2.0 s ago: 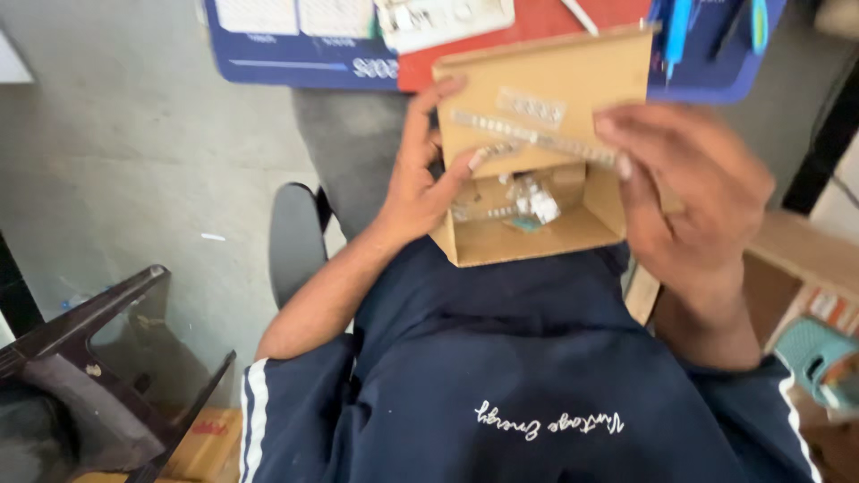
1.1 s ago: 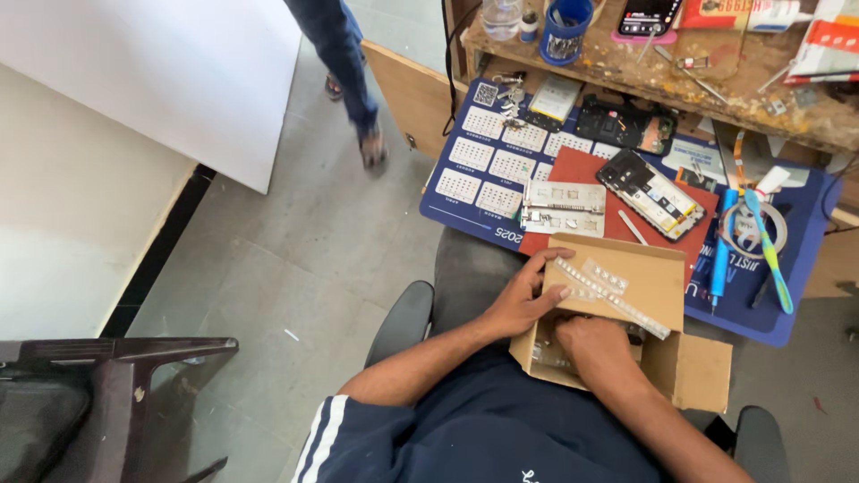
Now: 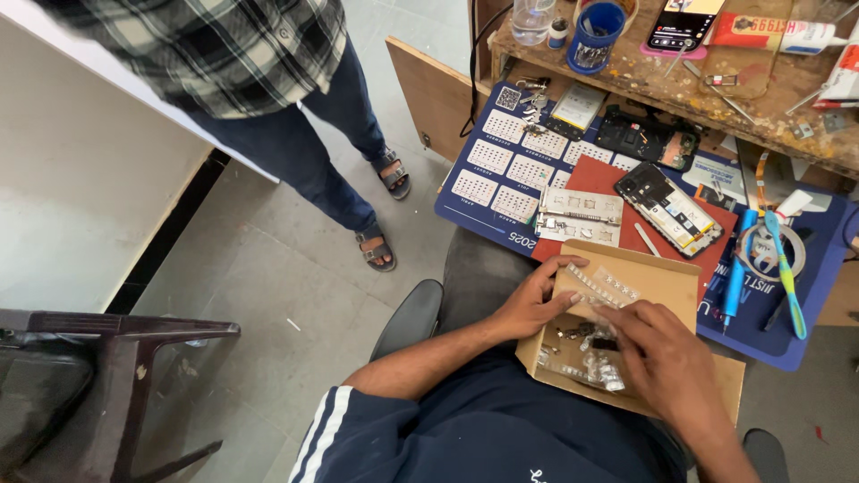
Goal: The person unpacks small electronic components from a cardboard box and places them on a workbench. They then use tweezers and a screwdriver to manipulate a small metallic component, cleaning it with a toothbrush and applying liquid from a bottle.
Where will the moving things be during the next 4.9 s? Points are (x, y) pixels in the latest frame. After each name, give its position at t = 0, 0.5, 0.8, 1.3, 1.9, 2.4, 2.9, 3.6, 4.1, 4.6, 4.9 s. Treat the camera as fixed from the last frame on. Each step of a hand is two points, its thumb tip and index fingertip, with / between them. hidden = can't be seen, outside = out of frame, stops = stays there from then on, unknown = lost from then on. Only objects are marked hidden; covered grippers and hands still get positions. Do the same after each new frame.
cardboard Touchtek box: (617, 325) (612, 320) (620, 314) (626, 291) (624, 291) (627, 307) (627, 315) (624, 321) (625, 328) stops
narrow clear component strip: (597, 307) (600, 294) (625, 284) (637, 260) (642, 257) (643, 266) (638, 270) (638, 294) stops
left hand: (583, 292)/(592, 258) (574, 287)/(582, 253) (579, 288)/(586, 254) (585, 274)/(593, 241) (585, 277)/(592, 246) (587, 291)/(594, 258) (584, 298)/(595, 265) (583, 306)/(592, 272) (584, 312)/(590, 280) stops
right hand: (616, 333)/(598, 305) (619, 317)/(608, 296) (644, 305)/(637, 285) (658, 276)/(652, 259) (658, 274)/(656, 262) (653, 287)/(656, 272) (652, 292)/(652, 278) (614, 381)/(626, 374) (601, 371)/(613, 361) (615, 382)/(611, 366) (622, 385)/(615, 369)

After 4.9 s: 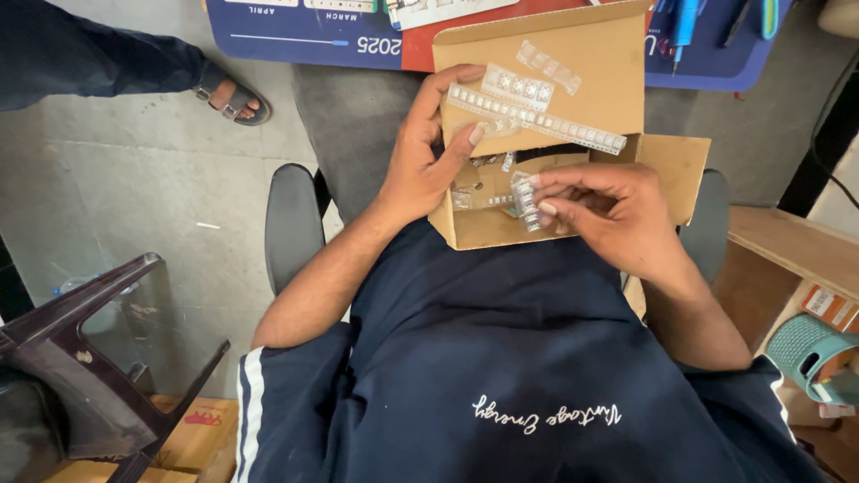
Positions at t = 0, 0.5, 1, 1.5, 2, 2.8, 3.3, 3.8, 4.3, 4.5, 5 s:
wide clear component strip: (526, 203) (608, 113) (594, 104) (589, 119) stops
black component strip: hidden hidden hidden hidden (536, 180) (578, 170) (563, 105) stops
left hand: (477, 130)/(475, 73) (479, 136)/(479, 77) (480, 137)/(477, 79) (480, 142)/(479, 89) (485, 145)/(483, 88) (478, 143)/(477, 88) (478, 145)/(476, 90) stops
right hand: (550, 201)/(538, 182) (638, 119)/(627, 98) (644, 122)/(609, 79) (572, 209)/(560, 163) (568, 192)/(570, 196) (584, 184)/(613, 156) (584, 141)/(609, 110) (547, 234)/(529, 205) (535, 200)/(516, 184) (535, 208)/(536, 192) (566, 202)/(557, 197)

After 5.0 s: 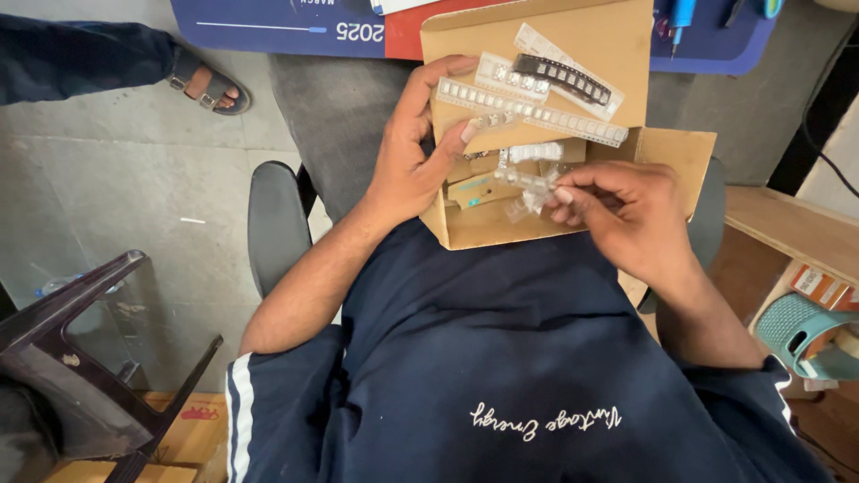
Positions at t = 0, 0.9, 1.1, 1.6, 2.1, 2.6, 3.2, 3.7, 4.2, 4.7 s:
bunch of clear plastic strips: (532, 186) (521, 181) (516, 184) (551, 173) (551, 97) (558, 93) stops
small packet with teal label: (476, 193) (476, 193) (476, 193) (476, 193) (476, 193) (476, 193) (476, 193) (476, 193) (534, 216) (543, 204)
right hand: (567, 188)/(558, 183) (553, 193)/(551, 177) (551, 197)/(553, 183) (586, 177)/(590, 172) (612, 120)/(600, 109) (579, 238)/(575, 209) (501, 272)/(516, 197) (493, 253)/(494, 201) (561, 222)/(566, 204) (566, 211)/(560, 183)

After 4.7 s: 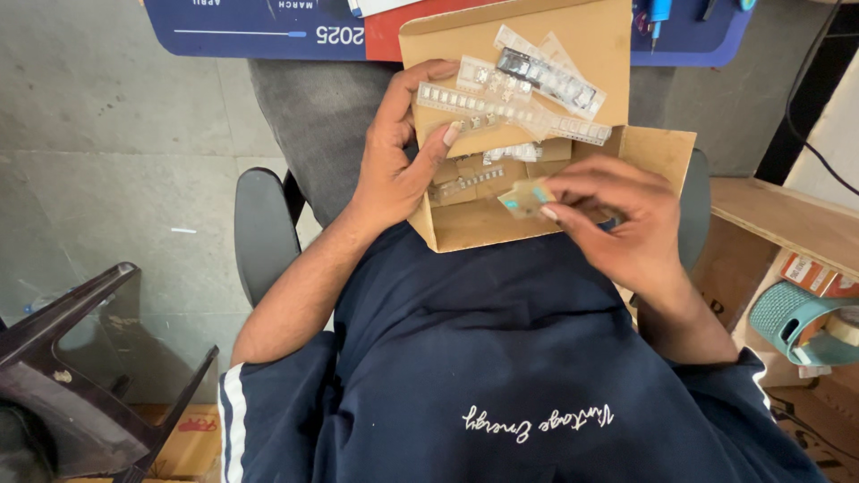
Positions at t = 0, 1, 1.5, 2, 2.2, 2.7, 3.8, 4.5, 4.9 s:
right hand: (549, 206)/(541, 177) (481, 234)/(482, 184) (492, 204)/(448, 178) (515, 191)/(508, 175) (504, 178)/(499, 169) (494, 172)/(488, 160) (503, 200)/(492, 189) (498, 204)/(487, 189) (491, 190)/(481, 186)

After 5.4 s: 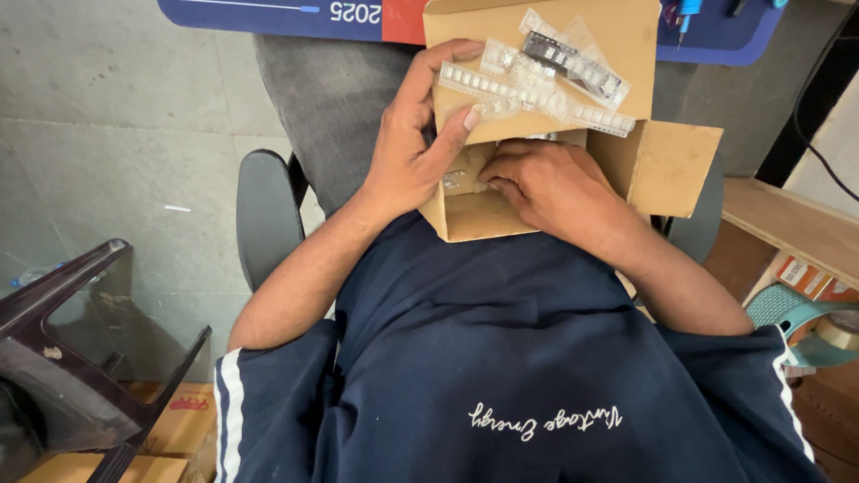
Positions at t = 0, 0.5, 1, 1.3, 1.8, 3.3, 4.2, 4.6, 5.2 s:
cardboard Touchtek box: (540, 122) (538, 124) (539, 122) (540, 122) (541, 123) (538, 125) (537, 132) (531, 133) (532, 148)
left hand: (472, 112)/(469, 55) (473, 116)/(469, 58) (474, 117)/(471, 58) (474, 117)/(470, 58) (474, 116)/(471, 60) (472, 120)/(471, 65) (477, 126)/(476, 75) (472, 132)/(475, 80) (467, 181)/(477, 126)
right hand: (501, 185)/(486, 178) (498, 173)/(494, 162) (507, 168)/(513, 157) (518, 162)/(510, 149) (491, 223)/(492, 193) (501, 216)/(502, 154) (504, 227)/(524, 176) (483, 258)/(505, 186) (734, 196)/(739, 188)

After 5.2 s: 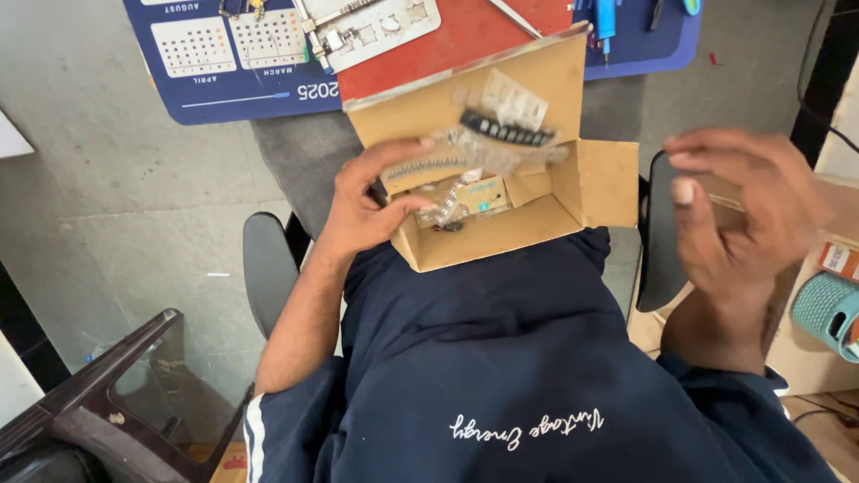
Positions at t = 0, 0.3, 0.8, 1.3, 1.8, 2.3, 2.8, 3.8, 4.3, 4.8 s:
cardboard Touchtek box: (483, 161) (485, 178) (476, 198) (450, 187) (439, 212) (451, 192) (448, 183) outside outside outside
left hand: (429, 201)/(425, 149) (430, 246)/(428, 210) (381, 249)/(430, 231) (393, 210)/(337, 150) (409, 212)/(400, 172) (413, 257)/(413, 189) (412, 250)/(410, 175) outside outside outside
right hand: (667, 171)/(673, 162) (586, 208)/(593, 164) (556, 211)/(569, 123) (519, 191)/(512, 139) (517, 294)/(487, 200) (491, 239)/(478, 206) (499, 232)/(476, 191) unknown

